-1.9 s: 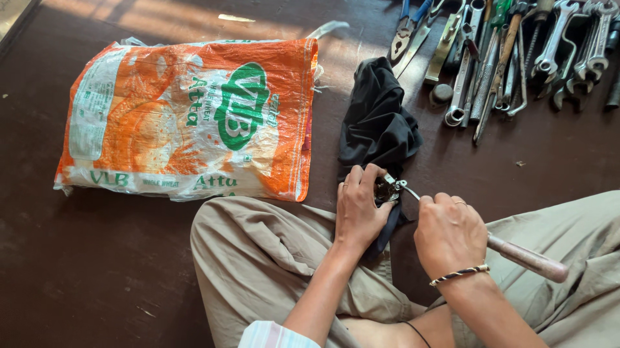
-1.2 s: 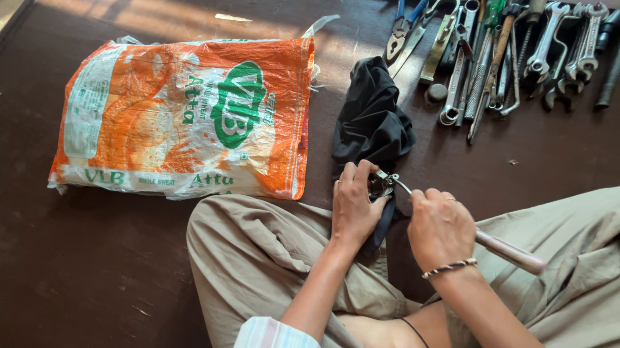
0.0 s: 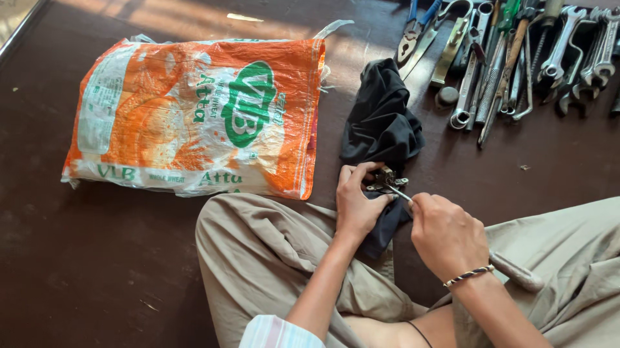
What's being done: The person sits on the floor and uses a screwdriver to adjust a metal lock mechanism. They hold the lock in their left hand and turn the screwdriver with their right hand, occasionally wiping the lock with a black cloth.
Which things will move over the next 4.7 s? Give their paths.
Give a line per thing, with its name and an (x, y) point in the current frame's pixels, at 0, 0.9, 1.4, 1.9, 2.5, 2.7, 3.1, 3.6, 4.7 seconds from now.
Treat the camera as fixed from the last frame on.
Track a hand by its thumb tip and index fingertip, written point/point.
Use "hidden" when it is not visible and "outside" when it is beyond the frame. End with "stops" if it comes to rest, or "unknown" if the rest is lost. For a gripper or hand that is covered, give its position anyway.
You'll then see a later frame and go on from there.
long screwdriver with pale pink handle: (480, 249) (459, 257) (465, 256) (471, 250) (484, 246) (489, 237) (486, 230) (489, 232) (490, 241)
left hand: (391, 197)/(379, 165) (394, 199)/(380, 171) stops

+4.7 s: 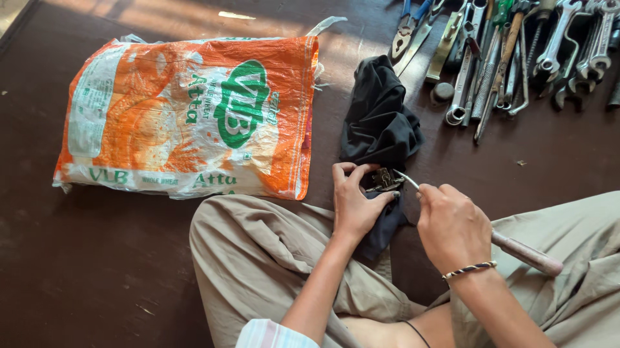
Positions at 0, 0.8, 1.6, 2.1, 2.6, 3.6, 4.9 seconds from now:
long screwdriver with pale pink handle: (487, 233) (472, 225) (492, 238) (490, 237) (492, 233) (502, 232) (491, 237)

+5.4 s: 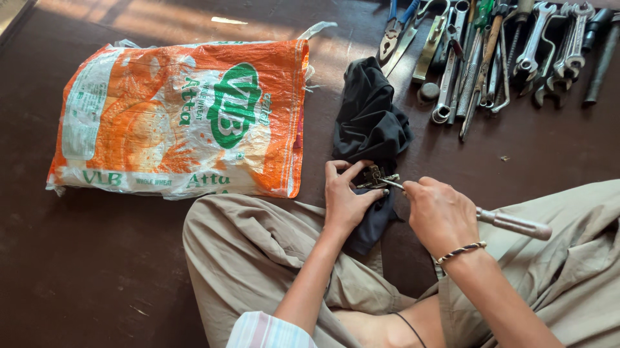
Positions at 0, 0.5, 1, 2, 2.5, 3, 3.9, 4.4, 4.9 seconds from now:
long screwdriver with pale pink handle: (477, 213) (469, 236) (464, 209) (481, 223) (467, 240) (418, 207) (482, 235) (463, 251) (435, 235)
left hand: (381, 194)/(368, 162) (382, 193)/(368, 162) (386, 197)/(372, 164) (386, 195)/(371, 166) (385, 196)/(371, 167) (389, 197)/(377, 168) (392, 196)/(370, 171) (392, 196)/(367, 173) (389, 193)/(364, 175)
right hand: (411, 194)/(406, 189) (410, 193)/(406, 191) (401, 186)/(398, 182) (413, 193)/(412, 191) (405, 203)/(406, 207) (400, 192)/(393, 202) (415, 197)/(414, 192) (406, 201)/(408, 207) (405, 191)/(404, 193)

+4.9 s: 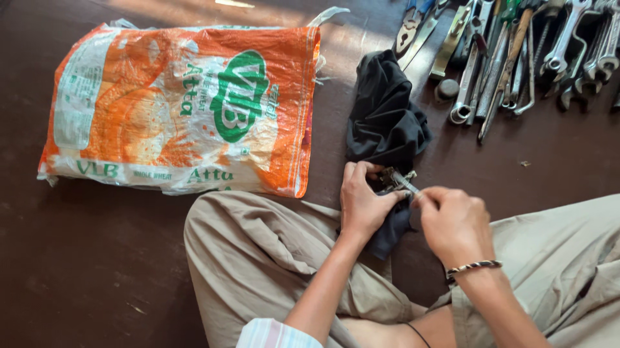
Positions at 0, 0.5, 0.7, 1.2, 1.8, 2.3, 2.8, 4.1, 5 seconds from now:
long screwdriver with pale pink handle: (452, 237) (506, 222) (504, 220) (505, 217) (520, 203) (511, 208) (479, 204) (503, 223) (499, 229)
left hand: (403, 191)/(378, 171) (400, 192)/(385, 163) (402, 192)/(385, 163) (400, 193)/(386, 163) (398, 194)/(391, 164) (396, 196)/(395, 164) (393, 197)/(398, 165) (408, 197)/(394, 166) (406, 197)/(391, 168)
right hand: (423, 191)/(420, 192) (434, 189)/(433, 184) (433, 191)/(431, 187) (436, 200)/(429, 195) (443, 197)/(439, 193) (440, 207)/(436, 207) (431, 195)/(433, 205) (437, 216)/(433, 205) (432, 217)/(430, 212)

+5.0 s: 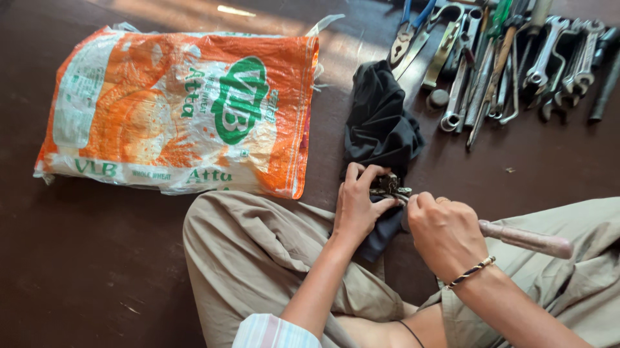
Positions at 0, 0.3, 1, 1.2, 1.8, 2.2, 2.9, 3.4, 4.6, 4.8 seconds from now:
long screwdriver with pale pink handle: (484, 228) (496, 228) (483, 237) (490, 234) (490, 222) (482, 220) (479, 221) (479, 221) (470, 209) (474, 213)
right hand: (423, 218)/(421, 213) (433, 209)/(427, 204) (426, 213)/(422, 209) (431, 215)/(427, 214) (423, 200)/(421, 200) (420, 198)/(418, 195) (422, 199)/(419, 198) (422, 200)/(418, 196) (405, 199)/(404, 198) (411, 198)/(410, 195)

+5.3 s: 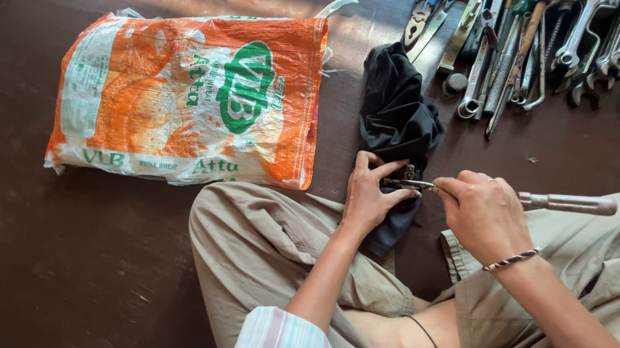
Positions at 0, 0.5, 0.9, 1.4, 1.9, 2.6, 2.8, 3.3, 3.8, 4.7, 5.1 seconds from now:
long screwdriver with pale pink handle: (512, 199) (505, 206) (504, 217) (502, 221) (480, 210) (518, 215) (516, 208) (530, 217) (523, 221) (525, 222) (532, 225)
left hand: (415, 193)/(405, 159) (412, 192)/(403, 160) (411, 192)/(402, 159) (412, 191)/(403, 158) (410, 192)/(407, 158) (417, 195)/(406, 160) (420, 193)/(407, 159) (420, 196)/(409, 161) (423, 195)/(404, 161) (398, 193)/(396, 154) (412, 196)/(411, 160)
right hand: (442, 191)/(438, 184) (438, 203)/(428, 195) (438, 193)/(436, 189) (435, 194)/(435, 193) (416, 197)/(413, 195) (437, 194)/(437, 195) (440, 194)/(438, 197) (444, 192)/(441, 191) (443, 195)/(442, 193) (446, 201)/(444, 192) (455, 207)/(452, 196)

